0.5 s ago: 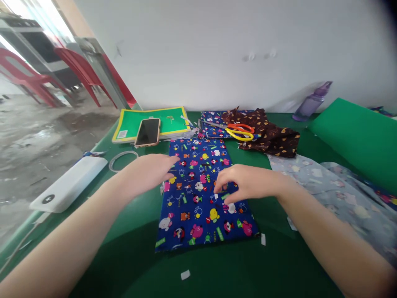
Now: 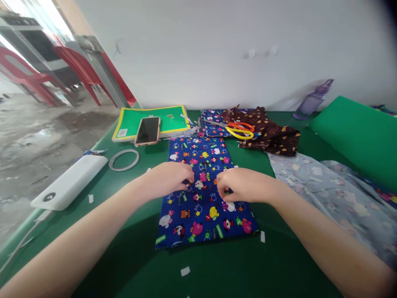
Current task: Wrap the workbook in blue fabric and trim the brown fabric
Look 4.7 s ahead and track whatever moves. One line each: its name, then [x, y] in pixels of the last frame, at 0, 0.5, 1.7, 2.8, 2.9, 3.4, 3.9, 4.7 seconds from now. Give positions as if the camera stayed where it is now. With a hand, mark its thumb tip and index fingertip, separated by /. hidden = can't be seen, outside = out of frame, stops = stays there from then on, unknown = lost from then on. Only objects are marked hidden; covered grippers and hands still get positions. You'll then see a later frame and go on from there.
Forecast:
left hand: [189, 185]/[191, 186] [174, 178]/[184, 178] [174, 179]/[186, 174] [192, 182]/[192, 172] [193, 182]/[193, 177] [161, 173]/[163, 177] unknown
right hand: [227, 197]/[227, 201] [234, 195]/[231, 199] [233, 200]/[228, 200] [210, 174]/[200, 169] [208, 175]/[199, 175] [228, 169]/[224, 173] [219, 178]/[218, 175] [210, 167]/[204, 169]

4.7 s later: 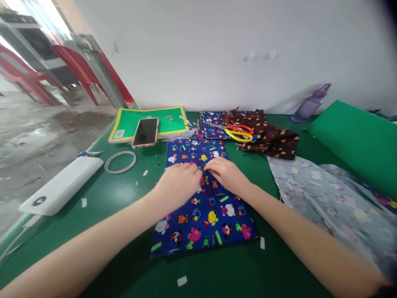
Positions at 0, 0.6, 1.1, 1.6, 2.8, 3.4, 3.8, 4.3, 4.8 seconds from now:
workbook wrapped in blue cartoon fabric: [200, 194] [200, 194] [199, 194] [201, 194] [201, 193] [200, 193] [199, 196] [180, 208] [163, 210]
left hand: [196, 179]/[192, 179] [208, 191]/[205, 195] [163, 158]/[165, 157] [181, 159]/[181, 151] [181, 160]/[181, 151] [181, 159]/[180, 150] [174, 162]/[172, 151] [178, 231]/[187, 199] [161, 225]/[169, 198]
right hand: [209, 170]/[203, 172] [234, 150]/[229, 145] [220, 163]/[216, 157] [235, 153]/[226, 151] [206, 143]/[206, 137] [215, 145]/[216, 135] [220, 167]/[222, 154] [206, 183]/[204, 170] [188, 188]/[186, 181]

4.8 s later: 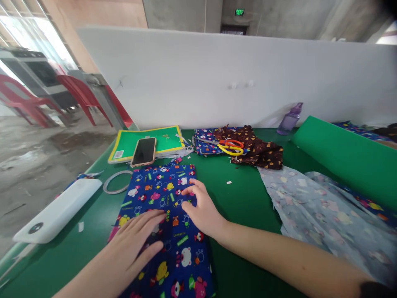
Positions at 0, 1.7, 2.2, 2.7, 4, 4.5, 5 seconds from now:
workbook wrapped in blue cartoon fabric: [163, 228] hidden hidden hidden [165, 229] [166, 227] [171, 226]
scissors with red and yellow handles: [220, 144] [220, 144] [220, 144] [218, 142] [247, 167] [247, 175] [252, 172]
right hand: [186, 204]/[184, 197] [224, 147]/[223, 143] [228, 147]/[230, 143] [225, 147]/[228, 142] [250, 181]/[254, 165] [251, 185]/[259, 172] [256, 184]/[262, 172]

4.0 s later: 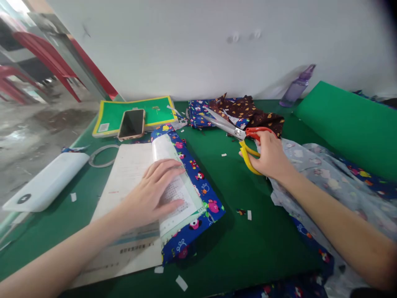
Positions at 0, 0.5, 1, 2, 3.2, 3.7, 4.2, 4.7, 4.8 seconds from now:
workbook wrapped in blue cartoon fabric: [155, 197] [158, 196] [162, 194] [189, 191] stops
scissors with red and yellow handles: [243, 137] [242, 145] [248, 142] [264, 135] [254, 141] stops
left hand: [183, 202]/[187, 173] [185, 203]/[193, 183] [189, 214]/[199, 184] [207, 201]/[213, 182] [215, 155]/[216, 154] [219, 166]/[215, 170] [198, 146]/[198, 149] [181, 147]/[184, 135] [195, 174]/[201, 160]
right hand: [244, 152]/[250, 135] [245, 155]/[255, 143] [250, 155]/[258, 143] [259, 148]/[269, 139] [257, 155]/[263, 141] stops

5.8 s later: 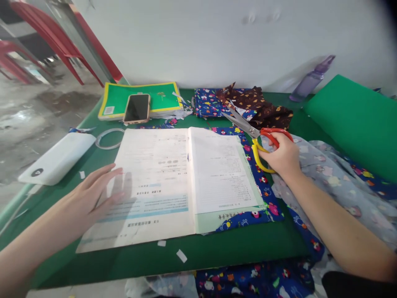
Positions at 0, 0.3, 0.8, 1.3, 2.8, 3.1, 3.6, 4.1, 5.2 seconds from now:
workbook wrapped in blue cartoon fabric: [191, 178] [191, 178] [191, 178] [191, 178] hidden [190, 178] [162, 180] [163, 178] [164, 172]
scissors with red and yellow handles: [257, 136] [257, 137] [256, 138] [255, 137] [252, 138] [252, 138] [252, 138] [256, 136] [263, 130]
left hand: [122, 193]/[122, 172] [109, 194]/[117, 171] [74, 173]/[90, 166] [101, 181]/[107, 170] unknown

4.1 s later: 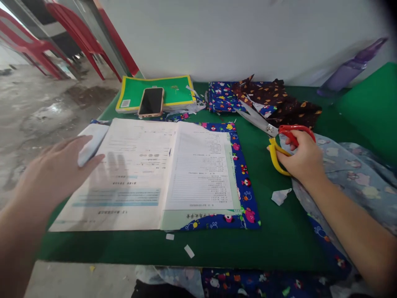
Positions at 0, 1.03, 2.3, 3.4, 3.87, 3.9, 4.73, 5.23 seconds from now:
workbook wrapped in blue cartoon fabric: [172, 172] [174, 166] [171, 166] [170, 168] [170, 168] [170, 168] [169, 165] [170, 162]
scissors with red and yellow handles: [275, 133] [284, 128] [274, 132] [270, 135] [268, 137] [266, 136] [258, 154] [264, 151]
right hand: [272, 148]/[285, 134] [272, 147]/[283, 132] [269, 150]/[282, 133] [269, 152]/[279, 134] [269, 153]/[277, 135] [268, 153]/[277, 135] [265, 162]/[270, 140] [271, 161]/[277, 141]

